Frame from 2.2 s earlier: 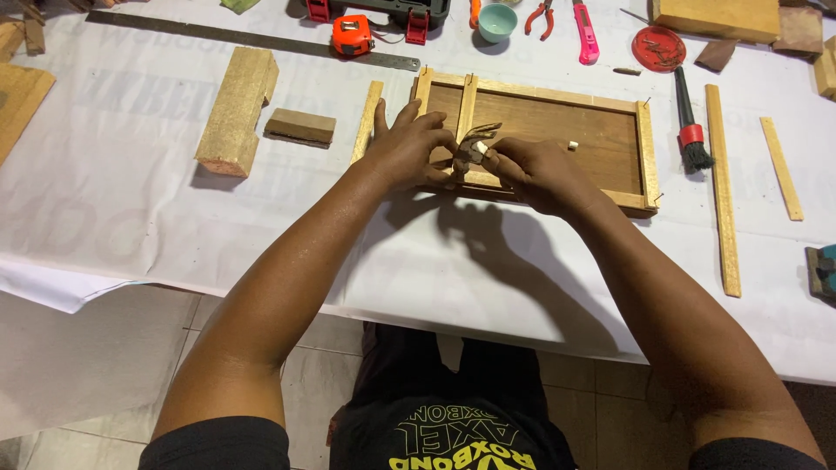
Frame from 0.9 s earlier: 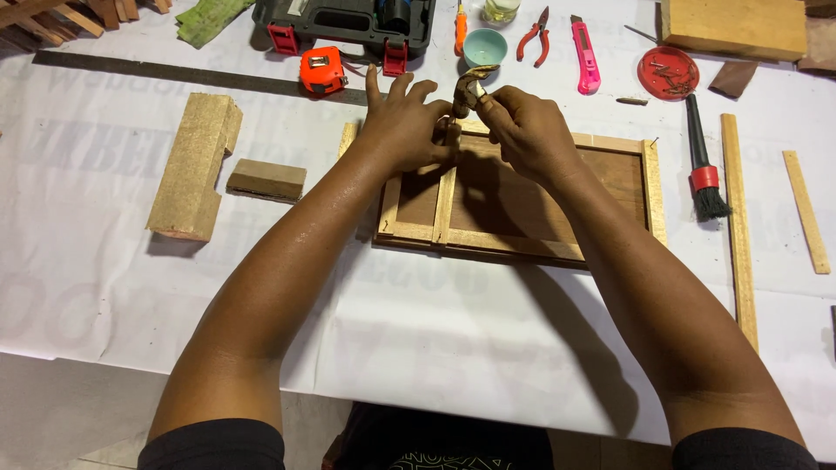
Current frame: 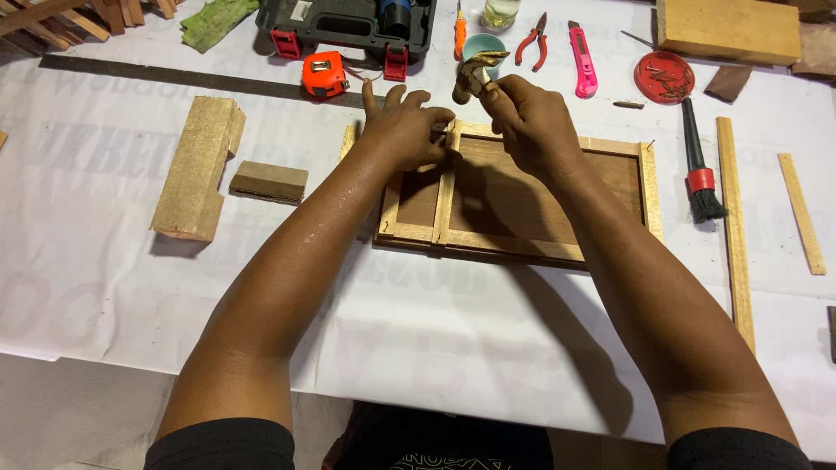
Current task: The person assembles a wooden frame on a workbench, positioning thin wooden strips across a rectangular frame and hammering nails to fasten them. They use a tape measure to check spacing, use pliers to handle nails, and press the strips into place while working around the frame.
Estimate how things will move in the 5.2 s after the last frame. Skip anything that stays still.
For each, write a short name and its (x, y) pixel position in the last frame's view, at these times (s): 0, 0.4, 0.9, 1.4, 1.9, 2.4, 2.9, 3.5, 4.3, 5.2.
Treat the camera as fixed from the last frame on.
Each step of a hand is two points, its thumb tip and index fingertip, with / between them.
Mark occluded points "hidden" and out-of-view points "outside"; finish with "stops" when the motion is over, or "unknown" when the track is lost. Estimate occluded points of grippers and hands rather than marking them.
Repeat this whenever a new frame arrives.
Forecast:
claw hammer: (481, 77) (469, 102) (544, 131) (561, 97) (538, 90) (539, 105) (539, 86) stops
orange tape measure: (324, 74) (324, 74) (324, 74) (324, 74) (324, 74) (324, 74) (324, 74) (324, 74) (325, 63) (312, 46)
left hand: (446, 162)/(450, 118) (457, 165)/(450, 123) (527, 180)/(531, 85) (541, 147)/(556, 67) (524, 130)/(529, 86) (523, 130)/(527, 86) (432, 140)/(432, 114) (316, 163)/(309, 144) (325, 81)/(327, 45) (324, 71)/(322, 30)
right hand: (490, 85)/(487, 105) (474, 108)/(484, 118) (548, 150)/(557, 128) (565, 114)/(570, 86) (539, 108)/(541, 95) (544, 109)/(545, 93) (438, 137)/(435, 129) (325, 158)/(319, 143) (333, 77)/(335, 59) (326, 57)/(329, 42)

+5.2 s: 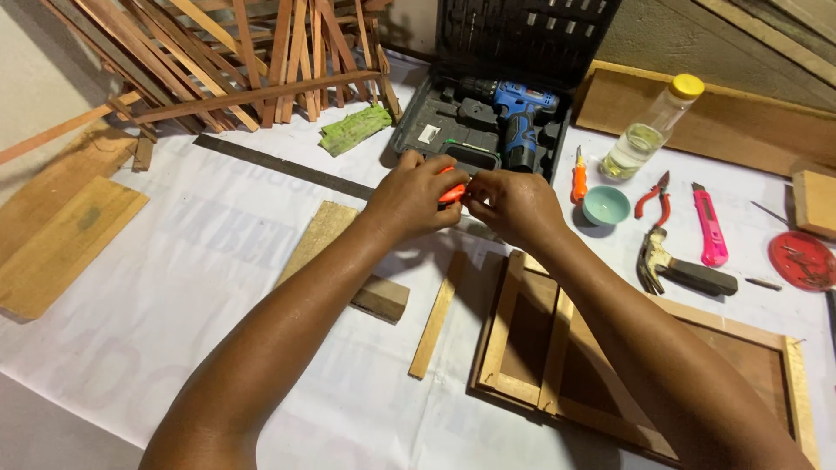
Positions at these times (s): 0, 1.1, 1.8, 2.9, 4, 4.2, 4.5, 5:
orange tape measure: (451, 188) hidden (523, 253) (536, 317) hidden hidden hidden hidden
left hand: (456, 210)/(463, 176) (543, 265)/(546, 259) (521, 245)/(511, 244) (536, 307)/(522, 302) (516, 349)/(501, 340) stops
right hand: (465, 203)/(470, 189) (639, 295)/(634, 298) (620, 277)/(623, 273) (595, 327)/(590, 326) (616, 386)/(615, 381) (618, 387)/(615, 381) (617, 386)/(615, 379) (610, 392)/(604, 381)

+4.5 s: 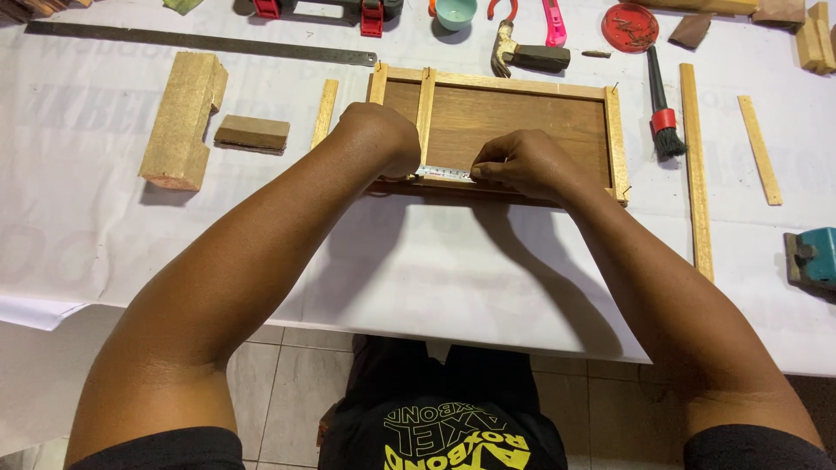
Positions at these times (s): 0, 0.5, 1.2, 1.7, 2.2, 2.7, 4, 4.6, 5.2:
orange tape measure: hidden hidden hidden (298, 25) (291, 34) (286, 40) stops
short thin wooden strip: (323, 119) (323, 119) (323, 119) (323, 119) (323, 119) (284, 121) (400, 127) (457, 139) (457, 129)
left hand: (382, 161)/(379, 162) (379, 161)/(378, 163) (392, 136)/(364, 135) (306, 59)/(286, 16) (315, 48)/(304, 26) (310, 91)/(291, 62) (425, 93)/(418, 83) (454, 143)/(447, 122) (451, 143)/(448, 123)
right hand: (476, 173)/(479, 172) (470, 178)/(469, 175) (407, 122)/(410, 127) (303, 28)/(308, 13) (320, 47)/(319, 28) (321, 85)/(321, 73) (429, 70)/(429, 48) (466, 110)/(468, 94) (480, 99)/(486, 84)

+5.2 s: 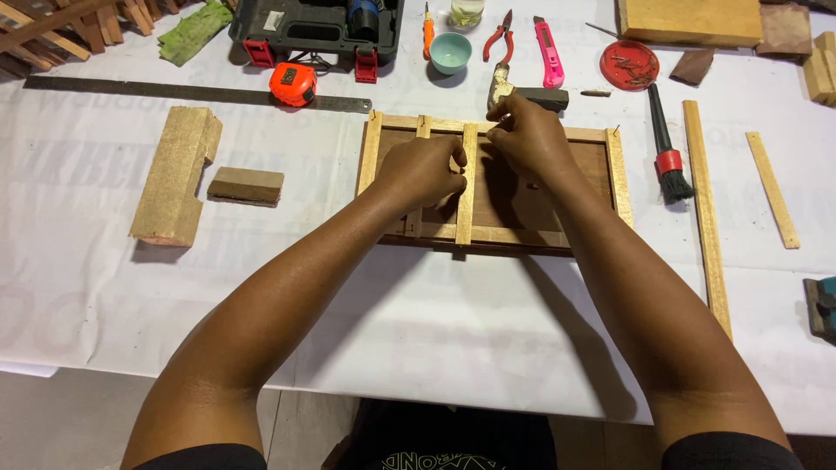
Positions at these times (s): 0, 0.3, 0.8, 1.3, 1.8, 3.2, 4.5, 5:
short thin wooden strip: (466, 184) (457, 187) (454, 190) (451, 191) (464, 188) (469, 189) stops
left hand: (459, 186)/(456, 165) (464, 191)/(454, 168) (455, 184)/(451, 163) (458, 178)/(449, 155) (469, 161)/(461, 137) stops
right hand: (489, 137)/(495, 121) (480, 178)/(475, 163) (478, 189)/(469, 167) (475, 189)/(473, 163) (474, 185)/(481, 152) (484, 176)/(488, 150) stops

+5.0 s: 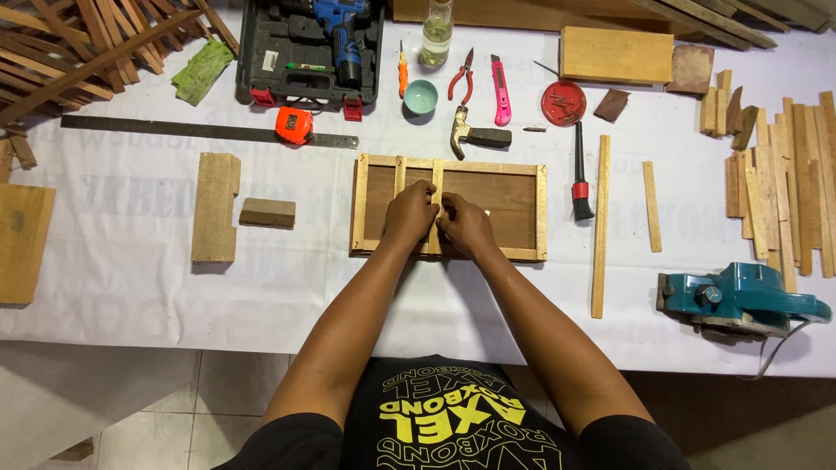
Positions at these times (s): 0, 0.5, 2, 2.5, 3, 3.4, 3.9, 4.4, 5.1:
left hand: (436, 207)/(431, 188) (437, 208)/(431, 189) (438, 207)/(429, 190) (418, 203)/(412, 189) (509, 156)/(506, 142) (572, 106)/(572, 95) (565, 98)/(561, 98) (563, 95)/(556, 95) (530, 123)/(529, 116)
right hand: (441, 217)/(445, 196) (441, 218)/(446, 196) (441, 213)/(446, 188) (423, 204)/(424, 187) (516, 156)/(522, 139) (580, 111)/(587, 100) (574, 100)/(576, 94) (574, 96)/(578, 97) (535, 124)/(530, 127)

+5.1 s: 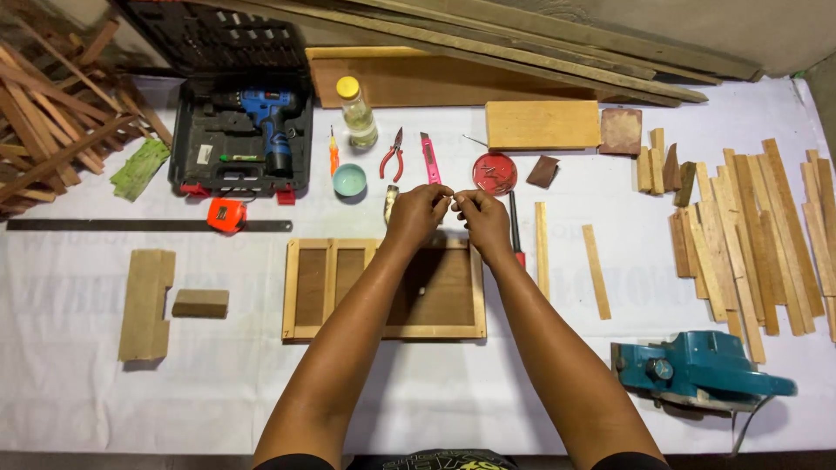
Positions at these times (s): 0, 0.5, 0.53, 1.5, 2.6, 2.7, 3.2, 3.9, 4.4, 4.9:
claw hammer: (392, 202) (392, 202) (392, 202) (392, 202) (392, 202) (392, 202) (392, 202) (392, 202) (400, 204) (408, 205)
short thin wooden strip: (370, 256) (370, 256) (370, 256) (382, 287) (371, 293) (369, 294) (365, 292) (359, 320) (359, 320) hidden
small nail: (453, 197) (383, 241) (382, 242) (375, 236) (368, 241) hidden hidden hidden hidden hidden
left hand: (448, 198)/(448, 190) (378, 245)/(376, 237) (376, 247)/(374, 239) (377, 272)/(373, 261) (376, 277)/(370, 262) (375, 277)/(370, 261) (374, 275)/(369, 259) (385, 260)/(377, 241) (403, 214)/(401, 199) (405, 211)/(402, 197)
right hand: (457, 197)/(455, 198) (390, 237)/(389, 238) (387, 239)/(386, 239) (375, 237)/(382, 235) (370, 248)/(371, 233) (373, 244)/(375, 225) (377, 241)/(377, 231) (391, 240)/(393, 227) (408, 223)/(406, 202) (409, 216)/(406, 202)

